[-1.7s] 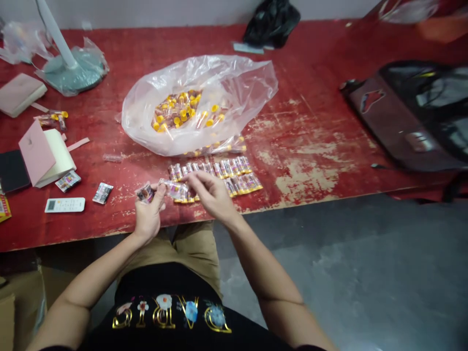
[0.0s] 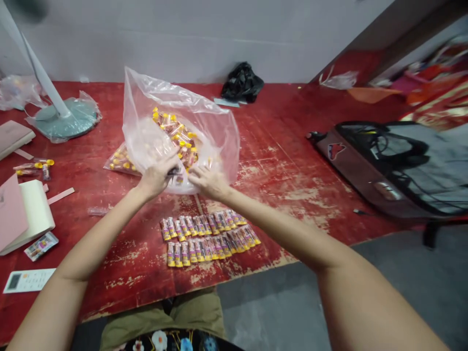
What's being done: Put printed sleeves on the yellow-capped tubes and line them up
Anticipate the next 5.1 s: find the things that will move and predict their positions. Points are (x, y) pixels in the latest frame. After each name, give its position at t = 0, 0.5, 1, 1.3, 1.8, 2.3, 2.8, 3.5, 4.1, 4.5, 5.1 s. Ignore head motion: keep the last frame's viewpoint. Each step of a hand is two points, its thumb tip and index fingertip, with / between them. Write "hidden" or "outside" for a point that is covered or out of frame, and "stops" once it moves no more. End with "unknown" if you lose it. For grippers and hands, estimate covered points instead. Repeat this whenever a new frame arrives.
clear plastic bag of yellow-capped tubes: (179, 135) (183, 136) (188, 142) stops
bunch of printed sleeves: (173, 172) (161, 177) (134, 209) (127, 212) (125, 226) (129, 226) (152, 280) (161, 306) (126, 268) (130, 265) (137, 291)
yellow-capped clear tube: hidden hidden hidden (194, 153) (194, 156) (191, 215) (186, 278) (187, 292) (161, 243) (158, 235) (158, 235)
left hand: (174, 172)/(175, 174) (160, 178)/(163, 178) (149, 204)/(145, 208) (144, 209)/(138, 214) (144, 220)/(135, 228) (146, 217)/(140, 226) (174, 281)/(168, 279) (185, 305)/(178, 274) (140, 256)/(140, 252) (140, 258)/(144, 252) (156, 290)/(153, 284)
right hand: (194, 180)/(189, 180) (191, 183)/(183, 175) (168, 144)/(167, 135) (192, 152)/(192, 149) (185, 161)/(188, 154) (190, 221)/(192, 207) (203, 300)/(204, 297) (205, 317)/(208, 325) (168, 258)/(161, 252) (155, 275)/(157, 263) (163, 303)/(167, 280)

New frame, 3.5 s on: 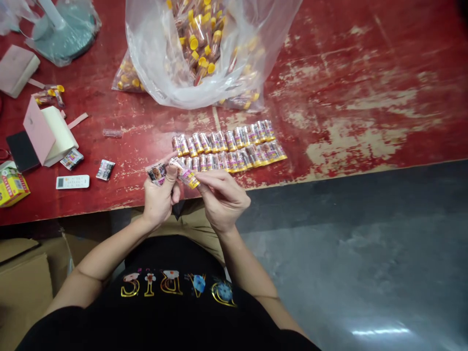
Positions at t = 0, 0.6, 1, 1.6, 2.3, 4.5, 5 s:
bunch of printed sleeves: (158, 173) (135, 169) (138, 164) (144, 178) (129, 148) (131, 135) (130, 132)
yellow-capped clear tube: (186, 175) (168, 155) stops
left hand: (177, 164)/(176, 156) (145, 156)/(147, 159) (146, 158)/(149, 153) (158, 175)/(158, 177) (142, 139)/(141, 149) (145, 124)/(146, 135) (143, 122)/(142, 135)
right hand: (197, 181)/(196, 176) (173, 160)/(166, 156) (159, 170)/(161, 163) (164, 180)/(169, 170) (198, 62)/(201, 57) (204, 29)/(202, 13) (184, 21)/(186, 14)

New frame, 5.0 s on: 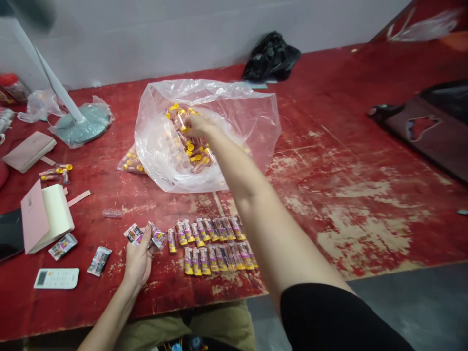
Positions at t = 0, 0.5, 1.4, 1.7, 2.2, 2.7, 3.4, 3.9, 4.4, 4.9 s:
bunch of printed sleeves: (137, 234) (138, 223) (152, 306) (149, 313) (146, 311) (159, 335) (155, 317) (189, 336) (174, 313) outside
yellow-capped clear tube: hidden (213, 157) outside outside outside outside outside outside outside outside
left hand: (152, 229)/(149, 232) (150, 218)/(149, 220) (191, 311)/(172, 285) (193, 317)/(174, 289) (174, 310)/(165, 292) outside/(184, 307) (185, 318)/(178, 296) outside/(203, 304) (207, 308)/(196, 299) outside/(238, 326)
right hand: (185, 131)/(186, 127) (208, 164)/(210, 157) outside outside/(226, 328) outside/(237, 340) outside outside outside outside outside

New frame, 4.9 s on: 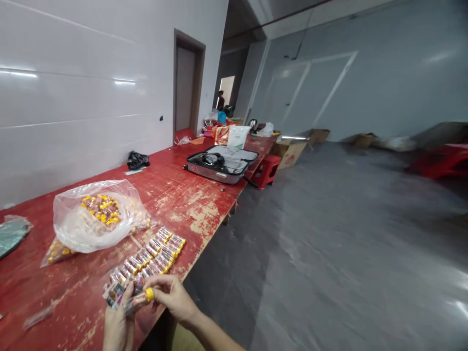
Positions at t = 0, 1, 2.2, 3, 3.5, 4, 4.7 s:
bunch of printed sleeves: (115, 293) (97, 309) (98, 312) (107, 298) (115, 307) (115, 310) (88, 294)
yellow-capped clear tube: (140, 300) (125, 314) (132, 299) (133, 294) (130, 296) (130, 294) (158, 226)
left hand: (140, 287)/(131, 279) (113, 290)/(108, 293) (110, 292)/(110, 293) (124, 289)/(118, 283) (134, 293)/(126, 281) (135, 294)/(123, 280) (98, 277)/(102, 271)
right hand: (147, 293)/(143, 292) (142, 301)/(138, 301) (151, 291)/(150, 289) (142, 306)/(129, 289) (145, 295)/(141, 290) (144, 294)/(141, 291) (165, 224)/(165, 223)

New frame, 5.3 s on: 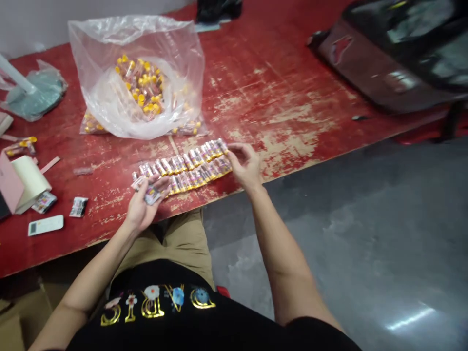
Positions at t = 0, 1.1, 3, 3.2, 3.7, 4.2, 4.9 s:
bunch of printed sleeves: (145, 187) (107, 206) (104, 182) (101, 183) (103, 183) (103, 180) (126, 197)
yellow-capped clear tube: hidden hidden hidden hidden hidden (147, 82) (175, 201)
left hand: (146, 181)/(156, 179) (115, 194)/(117, 198) (115, 177)/(115, 180) (113, 175)/(114, 178) (112, 176)/(114, 180) (116, 169)/(116, 175) (141, 186)/(140, 191)
right hand: (220, 158)/(219, 153) (161, 90)/(159, 91) unknown

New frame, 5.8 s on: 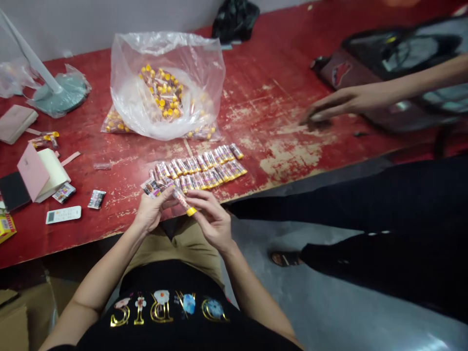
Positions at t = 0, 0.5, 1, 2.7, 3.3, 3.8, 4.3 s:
bunch of printed sleeves: (152, 186) (69, 200) (47, 212) hidden (161, 186) (57, 198) (64, 199)
yellow-capped clear tube: (183, 202) (92, 197) (72, 206) (227, 204) (191, 200) (78, 180) (83, 191)
left hand: (180, 188)/(175, 184) (79, 191)/(77, 192) (62, 201)/(62, 203) unknown
right hand: (196, 213)/(191, 202) (94, 160)/(83, 150) (36, 169)/(28, 162) (242, 220)/(231, 198) (197, 210)/(194, 191) (87, 168)/(67, 163) (96, 194)/(76, 188)

